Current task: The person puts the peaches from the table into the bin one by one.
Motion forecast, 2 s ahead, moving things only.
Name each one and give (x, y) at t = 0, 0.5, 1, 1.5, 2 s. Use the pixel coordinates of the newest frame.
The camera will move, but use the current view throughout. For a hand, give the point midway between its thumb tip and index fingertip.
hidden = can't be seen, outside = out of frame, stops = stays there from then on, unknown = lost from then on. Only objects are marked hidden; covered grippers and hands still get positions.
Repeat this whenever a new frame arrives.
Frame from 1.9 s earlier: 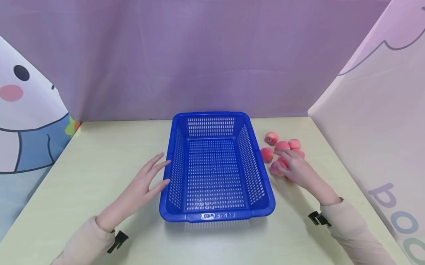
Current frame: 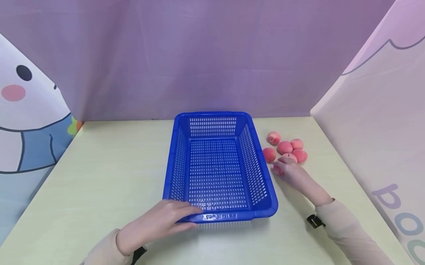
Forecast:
pink peach: (280, 169) (282, 164) (281, 146) (264, 128) hidden
right hand: (274, 169) (277, 161) (273, 146) (257, 126) unknown

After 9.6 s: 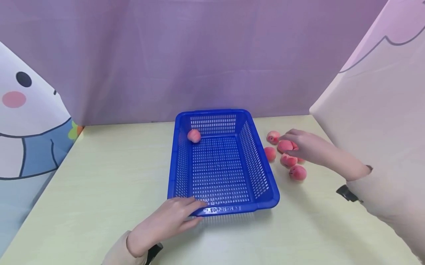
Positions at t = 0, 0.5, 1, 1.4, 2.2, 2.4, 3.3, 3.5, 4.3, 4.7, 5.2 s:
pink peach: (297, 173) (297, 173) (297, 173) (298, 173) (298, 173) (297, 173) (298, 171) (298, 170) (294, 157) (292, 149) (283, 135)
right hand: (283, 150) (292, 161) (292, 169) (291, 173) (292, 176) (291, 176) (292, 175) (292, 172) (286, 161) (288, 154) (279, 139)

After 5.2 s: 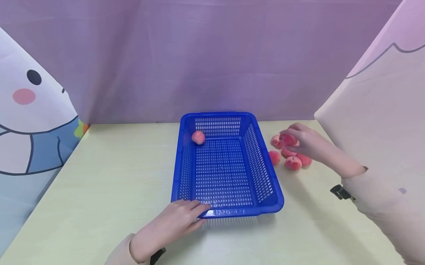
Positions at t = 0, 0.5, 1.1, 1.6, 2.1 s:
pink peach: (288, 139) (273, 132) (260, 127) (245, 128) hidden
right hand: (284, 143) (269, 137) (254, 130) (239, 130) unknown

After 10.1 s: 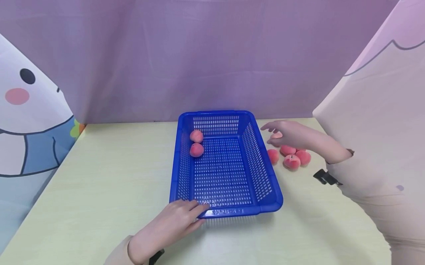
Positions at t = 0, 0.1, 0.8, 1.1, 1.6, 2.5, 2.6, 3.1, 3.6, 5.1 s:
pink peach: (273, 156) (273, 156) (273, 156) (273, 156) (273, 156) (272, 155) (272, 155) (271, 155) (272, 154) (273, 130)
right hand: (265, 136) (268, 136) (268, 145) (268, 147) (268, 152) (265, 159) (265, 159) (264, 159) (264, 158) (270, 133)

